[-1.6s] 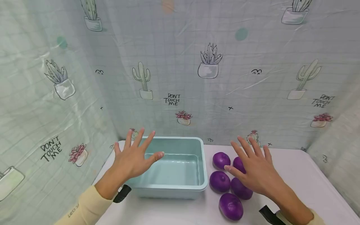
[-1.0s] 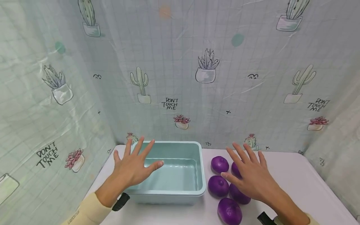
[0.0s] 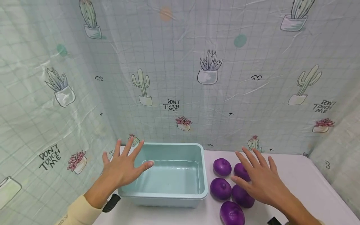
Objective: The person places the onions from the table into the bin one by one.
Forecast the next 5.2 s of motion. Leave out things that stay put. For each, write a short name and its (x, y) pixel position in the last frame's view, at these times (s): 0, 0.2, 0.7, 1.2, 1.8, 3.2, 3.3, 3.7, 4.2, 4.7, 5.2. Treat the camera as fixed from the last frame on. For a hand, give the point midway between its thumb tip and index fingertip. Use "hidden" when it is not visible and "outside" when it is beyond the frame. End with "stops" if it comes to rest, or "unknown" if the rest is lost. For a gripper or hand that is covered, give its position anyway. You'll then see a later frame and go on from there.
purple onion: (243, 196) (243, 196) (243, 196) (243, 196) (243, 196) (243, 196) (243, 196) (243, 196) (242, 194) (243, 192) (244, 189)
right hand: (233, 165) (235, 165) (241, 167) (248, 170) (250, 175) (241, 193) (240, 193) (239, 195) (237, 194) (238, 193) (239, 190)

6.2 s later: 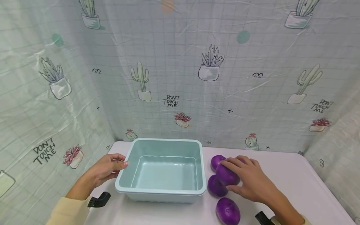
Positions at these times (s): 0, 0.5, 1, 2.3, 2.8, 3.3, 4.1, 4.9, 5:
purple onion: (228, 173) (221, 169) (214, 165) (185, 157) (168, 156) (156, 157) (148, 162) (149, 169) (153, 168)
right hand: (223, 176) (216, 172) (209, 167) (179, 161) (163, 159) (151, 160) (144, 164) stops

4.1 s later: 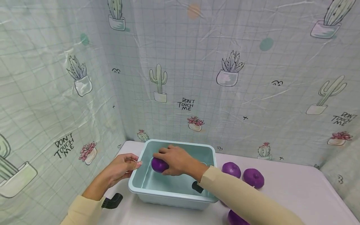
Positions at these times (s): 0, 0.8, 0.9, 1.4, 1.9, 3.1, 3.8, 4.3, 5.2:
purple onion: (160, 164) (160, 171) (164, 171) stops
purple onion: (237, 219) (237, 219) (237, 219) (237, 219) (237, 219) (243, 222) (240, 207) (228, 194) (197, 174)
right hand: (156, 166) (156, 166) (157, 164) (183, 160) (234, 182) outside (234, 211) (222, 201) (192, 180)

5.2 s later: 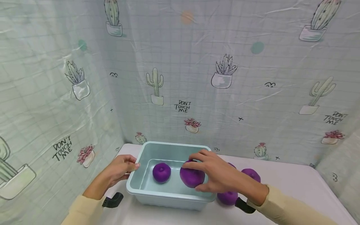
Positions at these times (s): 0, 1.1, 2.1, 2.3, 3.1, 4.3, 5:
purple onion: (192, 174) (161, 176) (153, 184) (153, 185) (157, 188) stops
right hand: (188, 180) (156, 181) (149, 187) (149, 187) (179, 170) (224, 194) (226, 190)

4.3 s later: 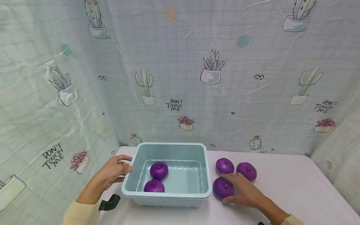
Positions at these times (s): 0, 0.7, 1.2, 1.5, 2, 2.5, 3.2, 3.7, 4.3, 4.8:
purple onion: (223, 188) (224, 184) (225, 180) (225, 175) (224, 169) (220, 165) (203, 161) (190, 157) (179, 156) (175, 158)
right hand: (220, 189) (221, 185) (222, 182) (222, 178) (221, 171) (216, 167) (200, 162) (187, 159) (175, 158) (172, 160)

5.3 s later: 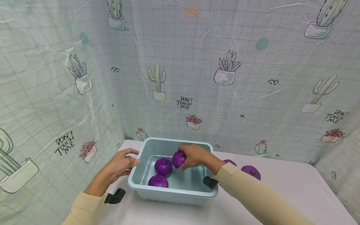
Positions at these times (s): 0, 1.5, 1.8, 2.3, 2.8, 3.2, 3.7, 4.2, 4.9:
purple onion: (180, 159) (197, 173) stops
purple onion: (251, 174) (251, 174) (251, 174) (253, 175) (259, 177) (257, 173) (240, 169) (212, 168) (188, 164)
right hand: (177, 161) (207, 149) (236, 160) (248, 176) (251, 178) (246, 174) (230, 168) (207, 170) (185, 168)

